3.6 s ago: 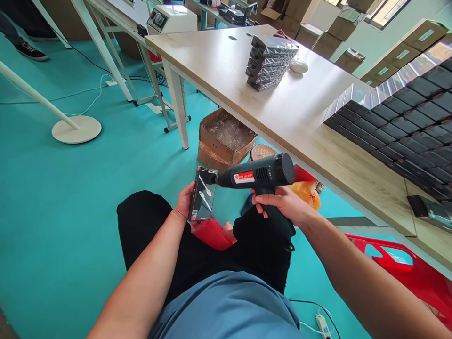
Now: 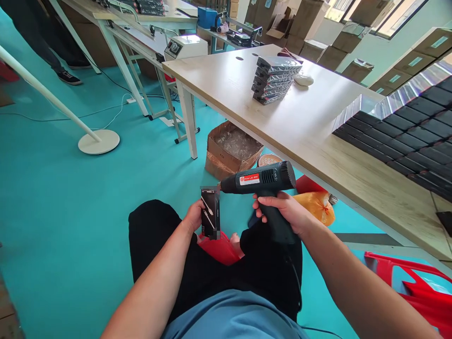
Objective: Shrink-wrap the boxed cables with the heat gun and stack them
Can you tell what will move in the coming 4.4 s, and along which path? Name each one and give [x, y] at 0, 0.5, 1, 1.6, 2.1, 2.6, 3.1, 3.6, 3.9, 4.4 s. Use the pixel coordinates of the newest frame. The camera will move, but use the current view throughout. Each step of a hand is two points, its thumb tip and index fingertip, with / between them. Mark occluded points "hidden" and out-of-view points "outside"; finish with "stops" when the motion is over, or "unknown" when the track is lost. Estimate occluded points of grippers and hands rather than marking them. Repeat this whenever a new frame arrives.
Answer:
black heat gun: [263, 180] [272, 206] [276, 209] [268, 227] [264, 189] [252, 197] [281, 215] [277, 206] [259, 206] [255, 192]
black cable box in shrink film: [210, 213] [202, 201] [202, 200] [201, 202] [203, 206] [205, 210] [202, 208] [210, 214] [210, 211] hidden
left hand: [206, 207]/[208, 201] [196, 200]/[198, 195] [196, 200]/[198, 192] [196, 199]/[195, 196] unknown
right hand: [258, 200]/[256, 200] [270, 227]/[265, 226] [272, 226]/[264, 224] [263, 250]/[260, 249] [259, 211]/[256, 210] [250, 225]/[250, 224] [281, 233]/[271, 231] [275, 218]/[269, 216] [258, 224]/[253, 222] [251, 218]/[252, 219]

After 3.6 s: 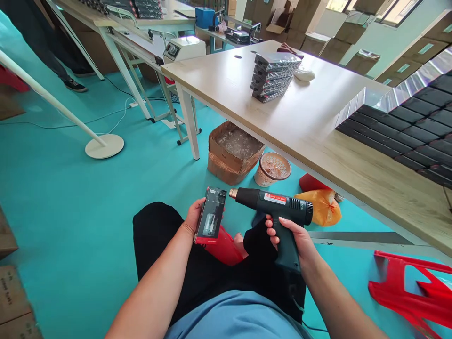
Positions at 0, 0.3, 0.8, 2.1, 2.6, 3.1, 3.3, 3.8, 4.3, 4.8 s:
black heat gun: [278, 205] [259, 206] [255, 192] [247, 189] [247, 221] [260, 212] [245, 210] [266, 206] [276, 211] [268, 225]
black cable box in shrink film: [211, 215] [212, 212] hidden [209, 208] [204, 198] [196, 201] [190, 201] [201, 199] [199, 200] [202, 203]
right hand: [276, 217]/[270, 216] [258, 224]/[253, 222] [250, 219]/[252, 219] [247, 217]/[249, 217] [245, 248]/[245, 251] [251, 238]/[248, 237] [243, 235]/[245, 242] [260, 226]/[256, 224] [276, 235]/[268, 230] [264, 247]/[260, 246]

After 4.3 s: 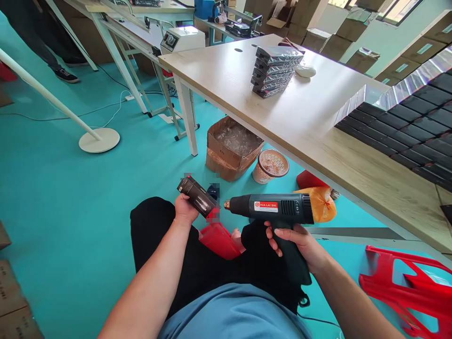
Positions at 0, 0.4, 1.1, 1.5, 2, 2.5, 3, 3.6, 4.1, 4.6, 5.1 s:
black heat gun: [274, 207] [266, 220] [263, 191] [260, 191] [263, 186] [264, 188] [258, 192] [267, 190] [255, 208] [264, 216] [248, 224]
black cable box in shrink film: [197, 196] [200, 199] [211, 205] [214, 199] [214, 197] [212, 196] [208, 198] [212, 200] [204, 202] [202, 201] [199, 208]
left hand: [190, 195]/[192, 188] [192, 195]/[193, 191] [210, 202]/[212, 197] [210, 204]/[213, 198] [208, 203]/[211, 195] [210, 202]/[211, 195] [207, 204]/[211, 195] [206, 200]/[209, 195] [198, 195]/[203, 192] [195, 191]/[197, 191] [196, 186]/[210, 193]
right hand: [274, 230]/[266, 226] [262, 242]/[258, 241] [259, 214]/[256, 211] [250, 216]/[250, 214] [259, 210]/[258, 209] [261, 211]/[260, 209] [253, 213]/[251, 211] [263, 211]/[259, 209] [253, 233]/[252, 230] [260, 242]/[256, 240] [259, 250]/[257, 249]

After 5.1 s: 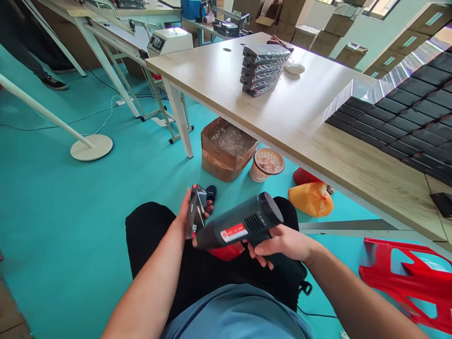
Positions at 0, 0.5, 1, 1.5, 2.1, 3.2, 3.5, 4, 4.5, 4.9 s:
black heat gun: [244, 225] [241, 207] [242, 185] [265, 185] [262, 185] [252, 194] [247, 228] [250, 206] [248, 208] [267, 203]
black cable box in shrink film: [196, 211] [203, 203] [205, 217] [202, 211] [204, 212] [203, 209] [201, 204] [193, 202] stops
left hand: [192, 189]/[207, 195] [198, 192]/[212, 194] [201, 193]/[214, 198] [197, 191]/[212, 197] [199, 191]/[213, 196] [196, 192]/[211, 193] [193, 190]/[206, 190] [183, 195]/[188, 194] [184, 195]/[188, 192] [186, 197]/[191, 190]
right hand: [256, 251]/[254, 250] [250, 230]/[250, 230] [239, 206]/[238, 205] [260, 200]/[255, 200] [248, 200]/[247, 200] [248, 220]/[248, 219] [253, 255]/[251, 252] [239, 231]/[239, 234] [250, 232]/[246, 229] [265, 223]/[257, 221]

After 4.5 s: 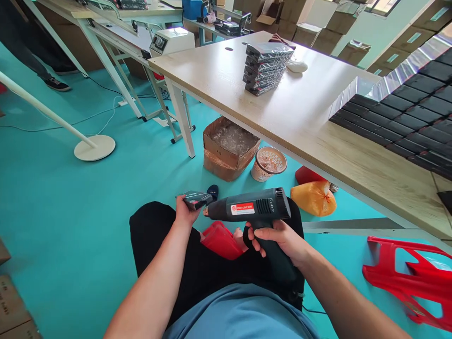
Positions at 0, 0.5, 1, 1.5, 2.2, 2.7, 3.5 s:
black heat gun: [253, 207] [272, 202] [270, 206] [254, 194] [262, 190] [253, 217] [268, 184]
black cable box in shrink film: [196, 199] [197, 199] [199, 200] [208, 198] [210, 196] [202, 204] [208, 212]
left hand: [188, 195]/[192, 192] [190, 197]/[195, 190] [193, 199]/[194, 194] [210, 203]/[205, 195] [206, 202]/[204, 193] [194, 196]/[197, 195] [204, 197]/[218, 197]
right hand: [256, 230]/[252, 228] [270, 222]/[262, 220] [266, 229]/[261, 226] [249, 216]/[248, 214] [258, 210]/[256, 208] [255, 244]/[256, 245] [262, 209]/[260, 208]

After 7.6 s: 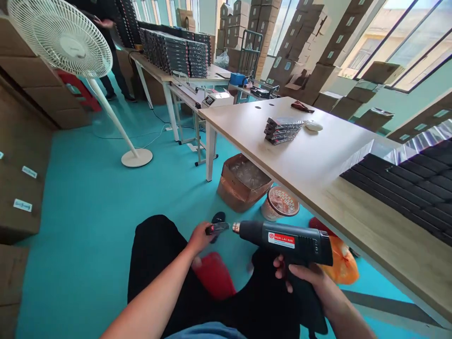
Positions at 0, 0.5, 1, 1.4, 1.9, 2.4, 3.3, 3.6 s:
black heat gun: [290, 241] [280, 236] [281, 236] [264, 234] [288, 242] [279, 249] [250, 244] [249, 216]
black cable box in shrink film: [217, 229] [227, 235] [227, 236] [222, 238] [220, 229] [208, 224] [211, 234] [212, 238]
left hand: [216, 235]/[216, 231] [228, 240]/[225, 239] [228, 242]/[226, 240] [224, 244]/[221, 244] [221, 227]/[221, 224] [202, 211]/[215, 214] unknown
right hand: [288, 265]/[280, 260] [277, 255]/[275, 255] [278, 254]/[275, 254] [261, 252]/[260, 252] [287, 260]/[280, 259] [284, 272]/[273, 270] [245, 266]/[245, 267] [241, 234]/[243, 231]

